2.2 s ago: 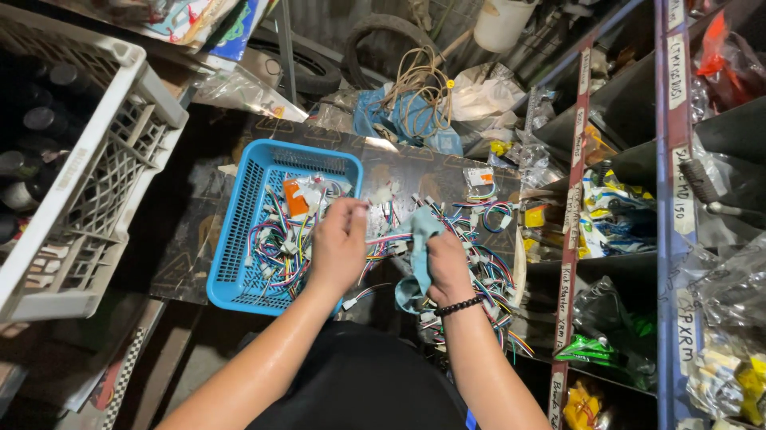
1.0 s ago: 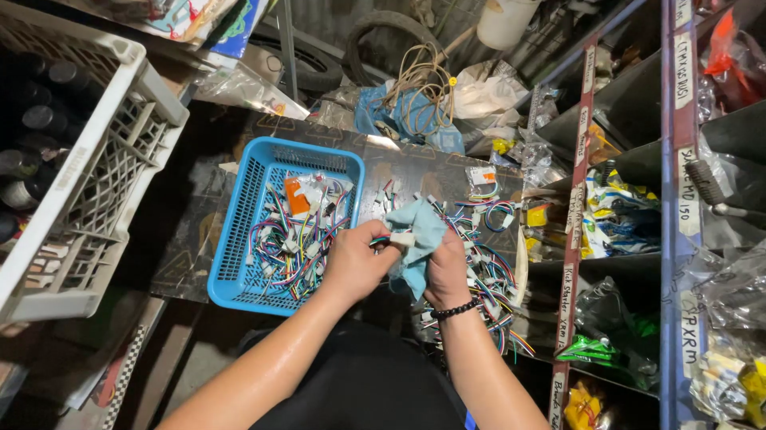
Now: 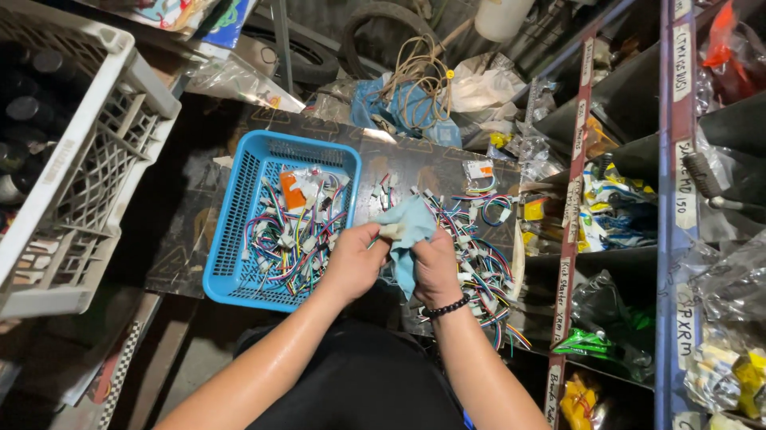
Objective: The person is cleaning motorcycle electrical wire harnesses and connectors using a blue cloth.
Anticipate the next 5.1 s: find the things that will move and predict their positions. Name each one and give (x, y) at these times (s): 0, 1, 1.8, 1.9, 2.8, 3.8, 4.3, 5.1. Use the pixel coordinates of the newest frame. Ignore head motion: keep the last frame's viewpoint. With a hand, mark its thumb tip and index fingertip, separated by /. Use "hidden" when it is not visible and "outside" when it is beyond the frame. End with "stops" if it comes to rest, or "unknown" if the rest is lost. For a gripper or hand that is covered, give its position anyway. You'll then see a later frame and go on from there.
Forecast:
left hand: (387, 241)/(397, 251) (397, 231)/(399, 252) (404, 249)/(404, 244) (407, 248)/(404, 238) (394, 222)/(395, 238) (397, 245)/(397, 241) (393, 240)/(392, 239) (396, 239)/(395, 237)
right hand: (403, 232)/(403, 226) (416, 223)/(410, 227) (418, 224)/(413, 227) (425, 233)/(418, 236) (433, 222)/(425, 222) (408, 242)/(403, 235) (408, 246)/(408, 241) (427, 229)/(418, 224)

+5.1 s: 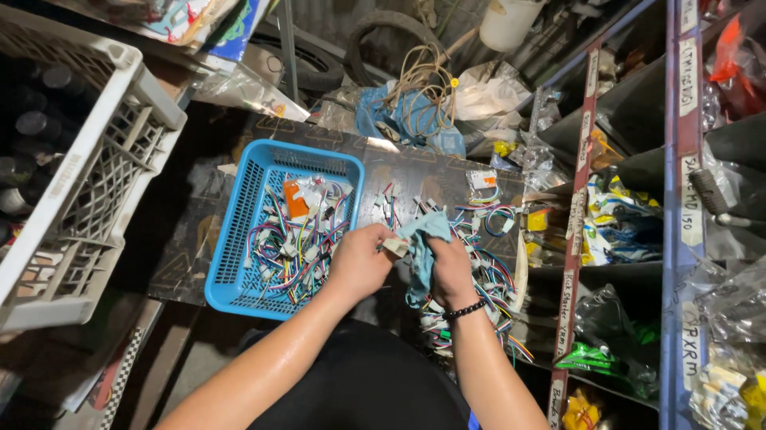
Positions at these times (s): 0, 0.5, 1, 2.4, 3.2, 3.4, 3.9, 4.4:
light blue cloth: (423, 247) (417, 237) (418, 248) (422, 239) (406, 239) (407, 242) (414, 241) (414, 253)
multicolored wire harness with white connectors: (393, 246) (397, 256) (390, 246) (381, 242) (375, 247) (374, 244) (382, 251) (380, 244)
left hand: (398, 248)/(397, 246) (399, 252)/(394, 252) (392, 246)/(390, 250) (378, 243)/(381, 250) (390, 246)/(389, 256) (386, 243)/(390, 253) (395, 247)/(395, 257) (394, 247)/(390, 252)
right hand: (429, 238)/(420, 232) (408, 246)/(407, 250) (427, 239)/(427, 240) (425, 237)/(419, 241) (400, 247)/(397, 254) (400, 255)/(397, 258) (404, 254)/(402, 259) (409, 248)/(408, 241)

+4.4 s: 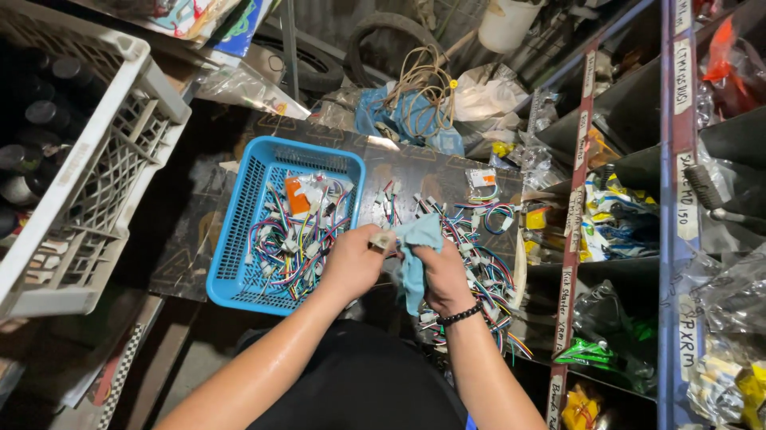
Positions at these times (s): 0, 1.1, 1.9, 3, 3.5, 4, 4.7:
light blue cloth: (415, 251) (396, 239) (359, 234) (440, 263) (418, 272) (417, 266) (422, 247)
multicolored wire harness with white connectors: (382, 241) (376, 241) (315, 221) hidden hidden hidden hidden
left hand: (396, 245)/(391, 250) (382, 248)/(384, 255) (321, 233)/(307, 216) (407, 259)/(402, 247) (395, 265)/(394, 250) (404, 252)/(403, 238) (404, 238)/(405, 237)
right hand: (410, 246)/(410, 239) (394, 252)/(393, 256) (352, 233)/(352, 230) (436, 257)/(436, 258) (418, 262)/(417, 263) (416, 249)/(413, 250) (438, 222)/(426, 223)

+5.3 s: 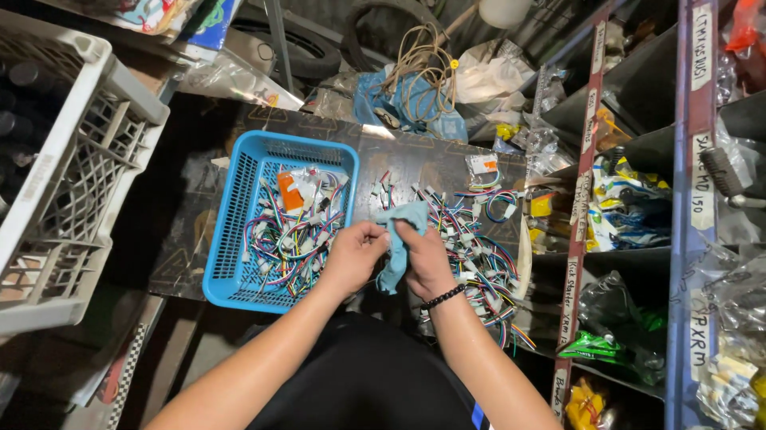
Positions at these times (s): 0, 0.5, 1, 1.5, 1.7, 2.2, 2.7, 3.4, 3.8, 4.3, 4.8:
light blue cloth: (400, 239) (409, 261) (417, 256) (413, 251) (419, 248) (411, 249) (405, 250) (401, 245) (407, 249) stops
multicolored wire harness with white connectors: (378, 235) (393, 254) (400, 247) (400, 246) (400, 246) (393, 242) (392, 241) (387, 235) (389, 228) (390, 230) (387, 240)
left hand: (389, 239)/(390, 236) (400, 261)/(399, 262) (405, 254)/(403, 255) (406, 255)/(405, 253) (404, 252)/(407, 251) (394, 239)/(398, 254) (400, 241)/(398, 244) (392, 236)/(392, 252) (384, 230)/(388, 246) (388, 236)/(389, 246) (387, 242)/(389, 251)
right hand: (400, 223)/(397, 223) (413, 240)/(409, 244) (418, 233)/(416, 242) (421, 229)/(416, 234) (416, 232)/(416, 236) (410, 231)/(405, 230) (425, 222)/(413, 230) (420, 222)/(412, 218) (418, 218)/(412, 216) (410, 227)/(412, 228) (410, 238)/(411, 237)

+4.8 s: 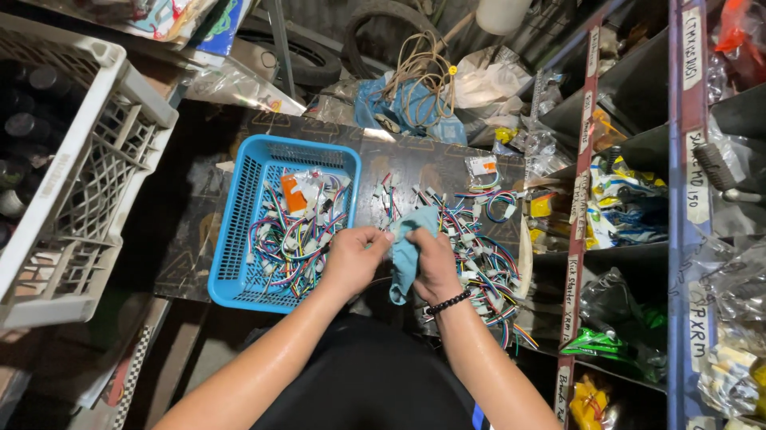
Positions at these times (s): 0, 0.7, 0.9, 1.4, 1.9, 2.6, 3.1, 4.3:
light blue cloth: (407, 247) (413, 246) (405, 248) (402, 249) (407, 251) (417, 242) (405, 242) (405, 227)
left hand: (387, 240)/(389, 249) (384, 234)/(388, 243) (385, 237)/(388, 246) (389, 244)/(385, 249) (393, 243)/(389, 249) (385, 235)/(385, 242) (392, 237)/(390, 243) (384, 246)/(373, 251)
right hand: (410, 236)/(411, 235) (418, 226)/(418, 225) (403, 229)/(408, 231) (405, 233)/(412, 239) (411, 234)/(419, 238) (423, 225)/(425, 224) (413, 221)/(407, 228) (395, 244)/(402, 249)

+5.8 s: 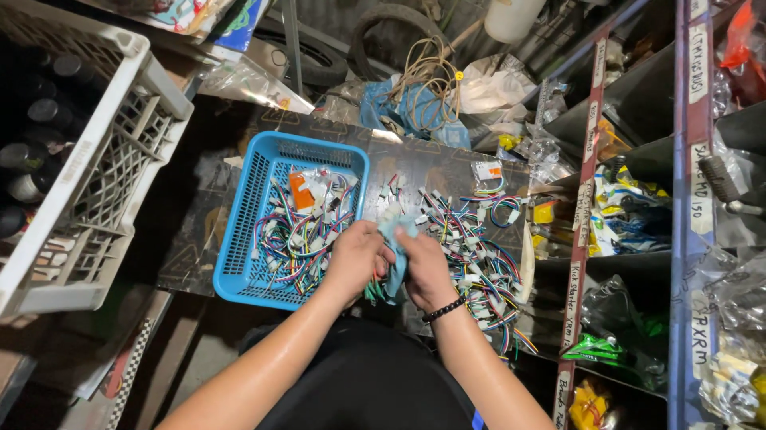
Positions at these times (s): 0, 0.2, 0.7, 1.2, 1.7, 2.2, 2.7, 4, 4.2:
light blue cloth: (396, 250) (397, 256) (397, 243) (396, 238) (379, 235) (362, 226) (394, 250) (412, 251) (409, 246)
multicolored wire harness with white connectors: (382, 253) (389, 239) (388, 237) (390, 229) (380, 205) (332, 200) stops
left hand: (378, 237)/(382, 231) (384, 245)/(394, 251) (380, 249)/(386, 259) (378, 245)/(382, 254) (362, 234)/(361, 238) (356, 233)/(337, 206) (389, 242)/(380, 223) (403, 238)/(392, 222) (403, 226)/(392, 213)
right hand: (394, 228)/(389, 239) (396, 235)/(393, 240) (402, 219)/(400, 224) (398, 212)/(401, 214) (376, 216)/(378, 218) (364, 214)/(365, 229) (394, 224)/(389, 234) (413, 243)/(410, 228) (411, 234)/(409, 221)

